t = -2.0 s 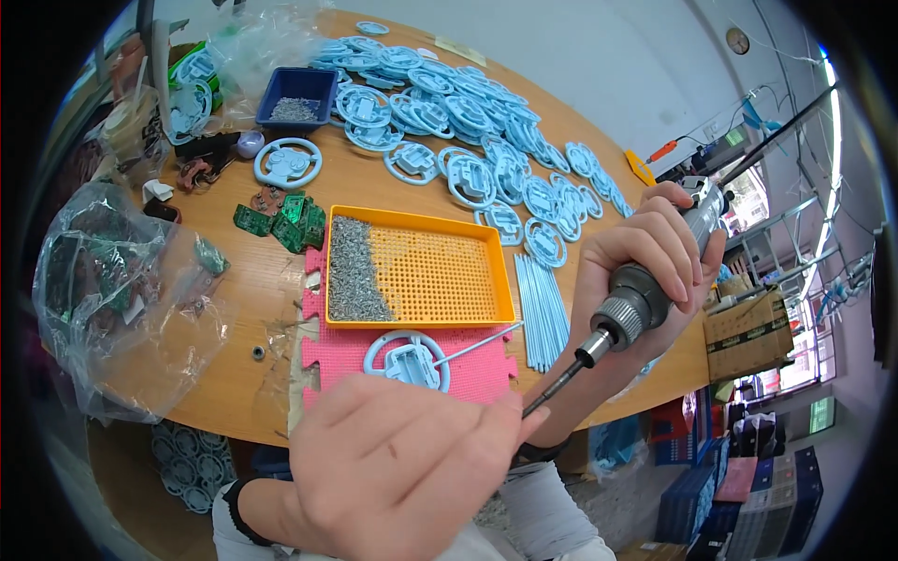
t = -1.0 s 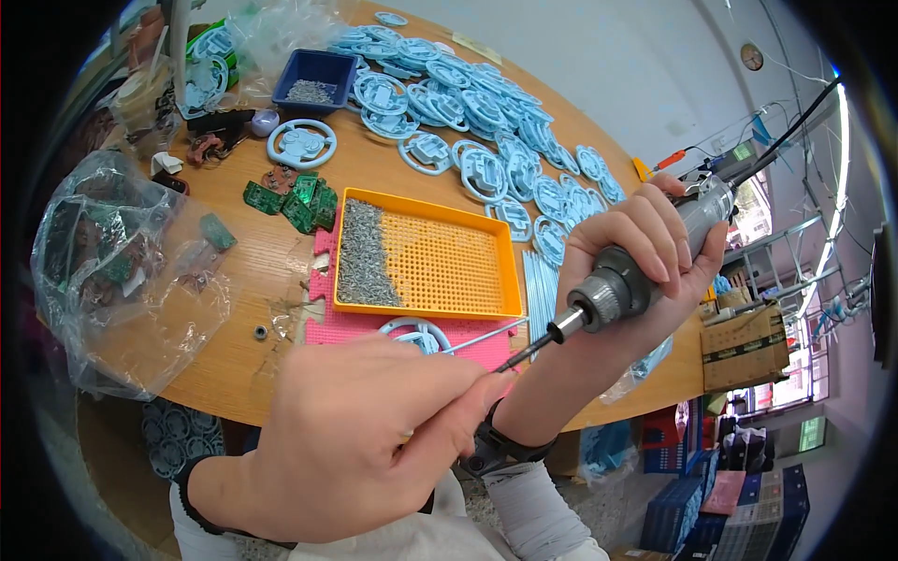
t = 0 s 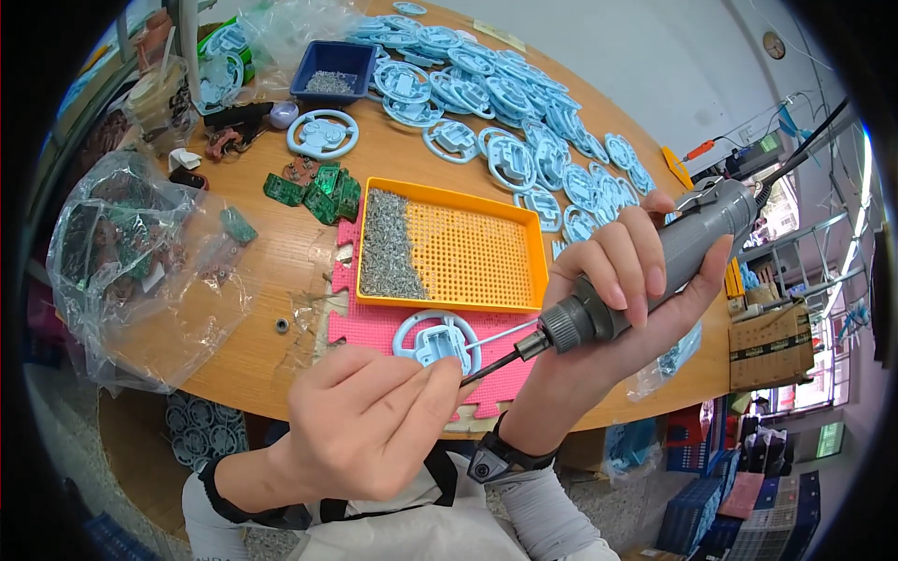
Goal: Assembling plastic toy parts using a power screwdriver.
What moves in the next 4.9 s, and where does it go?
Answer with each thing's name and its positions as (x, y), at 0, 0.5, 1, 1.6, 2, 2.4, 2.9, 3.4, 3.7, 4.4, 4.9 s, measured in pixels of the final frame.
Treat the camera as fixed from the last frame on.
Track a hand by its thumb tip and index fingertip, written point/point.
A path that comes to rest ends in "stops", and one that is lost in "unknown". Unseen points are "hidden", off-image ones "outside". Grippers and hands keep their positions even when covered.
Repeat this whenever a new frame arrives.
gray power screwdriver: (652, 266) (642, 259) (636, 233) (631, 247) (638, 251) (660, 270) (655, 272) (645, 270) (629, 276) (608, 283) (628, 322)
small metal ring: (282, 325) (282, 325) (282, 325) (282, 325) (282, 325) (282, 325) (282, 325) (282, 325) (282, 325) (325, 366) (373, 406)
left hand: (445, 379)/(453, 368) (454, 402)/(452, 381) (391, 414)/(395, 429) (387, 391)/(391, 376) (375, 376)/(379, 360) (422, 375)/(426, 366) (443, 394)/(443, 372) (460, 401)/(459, 391) (452, 399)/(455, 408) (295, 336)/(287, 315) (372, 422)/(361, 377)
right hand: (731, 249)/(674, 200) (721, 240)/(658, 191) (649, 235)/(575, 204) (645, 244)/(567, 214) (653, 250)/(576, 216) (673, 277)/(620, 224) (707, 263)/(665, 216) (726, 250)/(674, 211) (715, 258)/(649, 219) (686, 270)/(611, 222) (730, 308)/(657, 251)

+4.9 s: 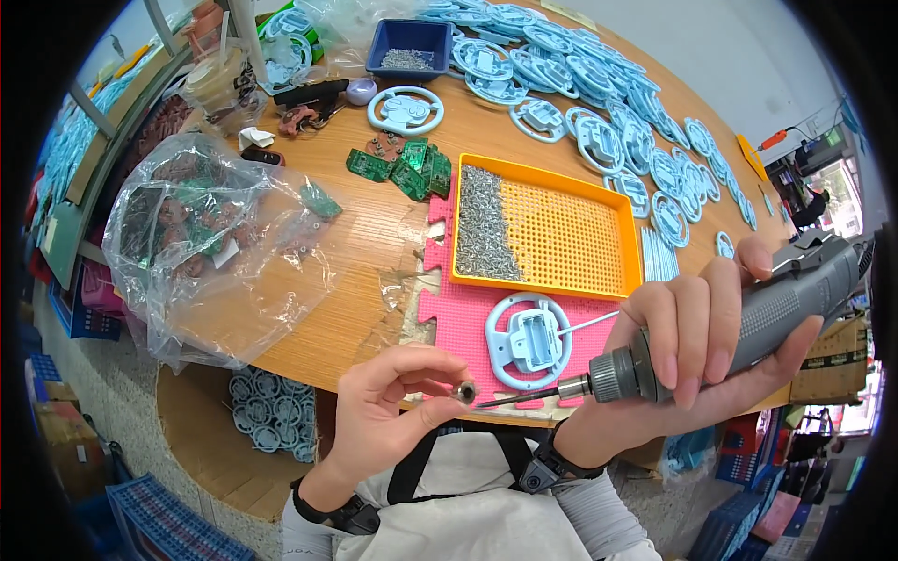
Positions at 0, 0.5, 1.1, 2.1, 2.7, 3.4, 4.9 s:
gray power screwdriver: (737, 323) (733, 334) (724, 315) (737, 318) (728, 346) (708, 313) (754, 266)
small metal ring: (466, 391) (465, 389) (483, 371) (478, 374) (484, 366) (523, 357) hidden
left hand: (462, 407)/(455, 361) (466, 400)/(465, 372) (392, 333)/(403, 340) (485, 391)/(481, 357) (466, 377)/(470, 351) (517, 383)/(517, 342) (454, 339)/(455, 326)
right hand: (822, 318)/(769, 253) (815, 338)/(769, 267) (810, 319)/(755, 240) (825, 318)/(775, 254) (824, 364)/(764, 264) (794, 324)/(729, 246) (743, 260)/(718, 235)

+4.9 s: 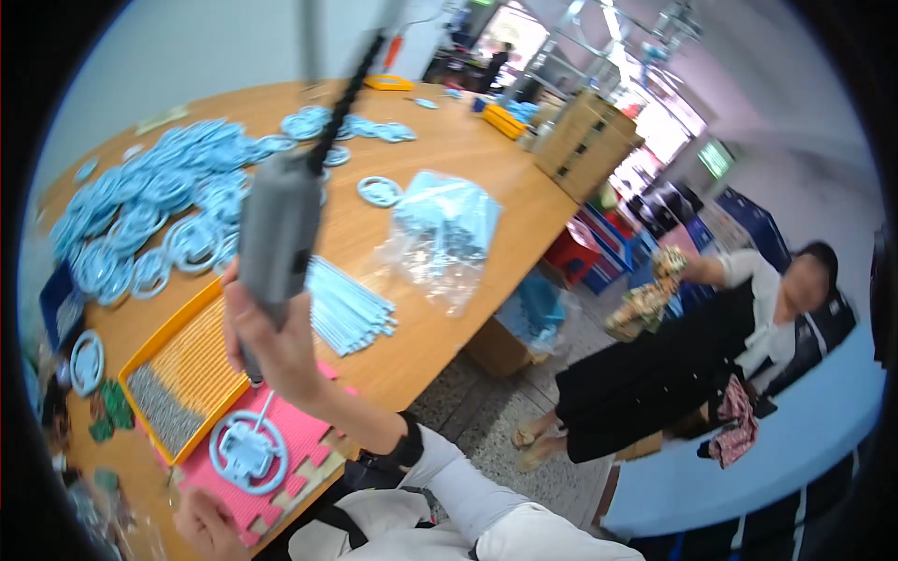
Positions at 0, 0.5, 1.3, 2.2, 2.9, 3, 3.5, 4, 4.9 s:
gray power screwdriver: (276, 259) (269, 270) (358, 220) (302, 193) (284, 202) (283, 202) (275, 200) (298, 177) (261, 263)
orange patterned cloth: (645, 299) (645, 299) (137, 430) (60, 440) stops
left hand: (218, 495)/(213, 486) (548, 374)/(473, 281) (70, 400)/(95, 378) unknown
right hand: (235, 290)/(229, 279) (253, 301)/(260, 281) (331, 262)/(310, 232) (280, 197)/(280, 194) (262, 212)/(265, 222) (261, 212)/(266, 223) (253, 215)/(258, 228) (314, 144)/(268, 166) (333, 203)/(210, 213)

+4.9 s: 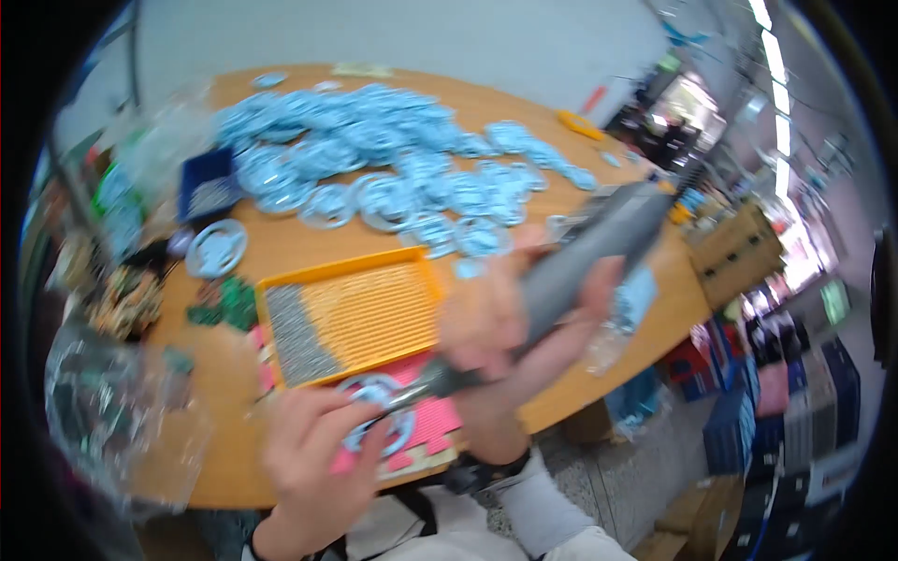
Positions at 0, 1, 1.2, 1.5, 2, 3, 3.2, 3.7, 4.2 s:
gray power screwdriver: (554, 288) (458, 286) (448, 293) (466, 313) (419, 308) (382, 306) (408, 297) (373, 302) (551, 385)
left hand: (374, 422)/(371, 409) (337, 460)/(334, 456) (335, 454)/(328, 447) (325, 434)/(319, 433) (361, 507)/(347, 492) (325, 474)/(318, 473) (309, 478)/(305, 456) (322, 457)/(313, 449) (416, 478)/(400, 470)
right hand: (620, 265)/(542, 226) (464, 287)/(381, 314) (453, 293)/(376, 315) (466, 337)/(388, 330) (423, 321)/(344, 356) (390, 319)/(314, 352) (412, 299)/(333, 342) (357, 341)/(314, 351) (539, 427)/(455, 387)

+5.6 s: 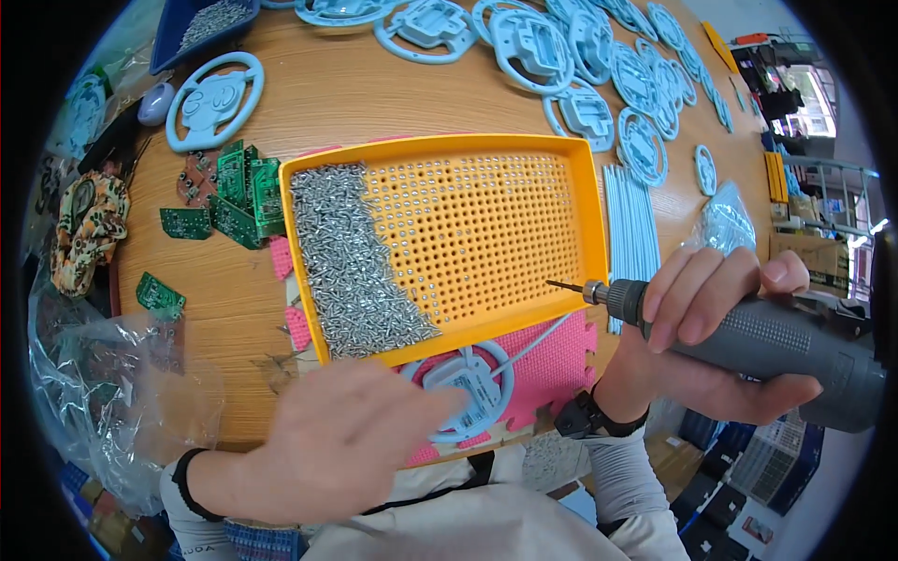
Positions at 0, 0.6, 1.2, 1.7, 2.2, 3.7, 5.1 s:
gray power screwdriver: (751, 337) (755, 296) (646, 280) (677, 344) (643, 464) (731, 448) (709, 398)
blue toy steering wheel with rod: (460, 388) (439, 380) (447, 389) (451, 386) (449, 386) (444, 385) hidden
left hand: (408, 451)/(436, 400) (495, 416)/(505, 362) (498, 420)/(512, 377) (497, 422)/(512, 378) (495, 421)/(500, 385) (478, 435)/(508, 394) (448, 50)/(444, 22)
right hand: (809, 426)/(778, 258) (784, 400)/(723, 215) (682, 418)/(614, 213) (691, 461)/(691, 240) (654, 547)/(652, 432) (783, 476)/(773, 406) (635, 340)/(622, 284)

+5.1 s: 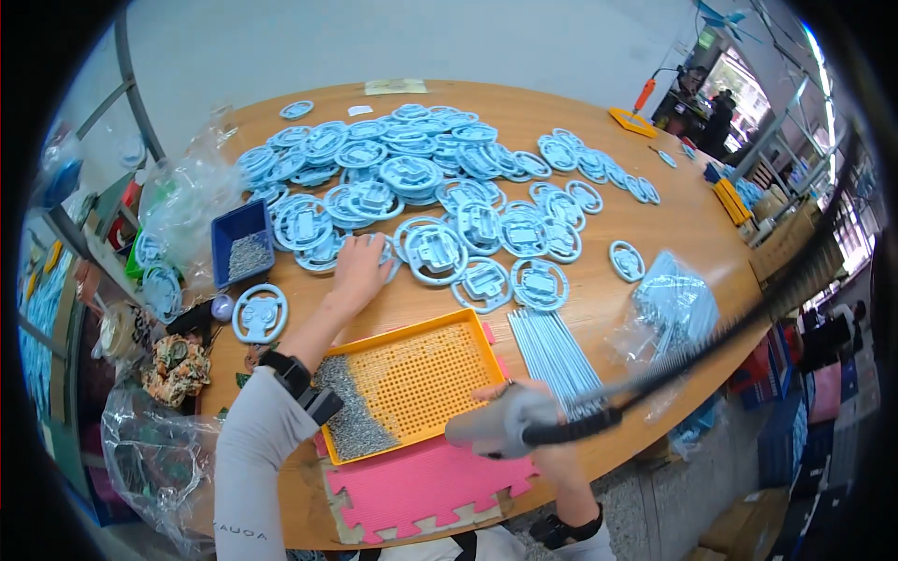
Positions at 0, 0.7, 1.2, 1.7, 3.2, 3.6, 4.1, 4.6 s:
gray power screwdriver: (505, 424) (481, 416) stops
blue toy steering wheel: (373, 259) (382, 491) (391, 490) stops
green and brown circuit board: (251, 381) (251, 381) (251, 381) (280, 430) (387, 490) stops
thin blue plastic rod: hidden hidden hidden hidden (414, 453) (498, 466) (474, 471) (465, 468)
left hand: (389, 263)/(382, 244) (357, 482)/(373, 463) (278, 423)/(274, 403) (277, 445)/(280, 434) (396, 509)/(388, 487) (404, 513)/(392, 488) (402, 513)/(389, 488) (411, 511)/(394, 488)
right hand: (514, 416)/(503, 385) (575, 342)/(579, 336) (594, 338)/(594, 337) (625, 376)/(625, 376) (420, 470)/(418, 452) (493, 473)/(487, 462) (475, 477)/(466, 466) (470, 470)/(459, 461)

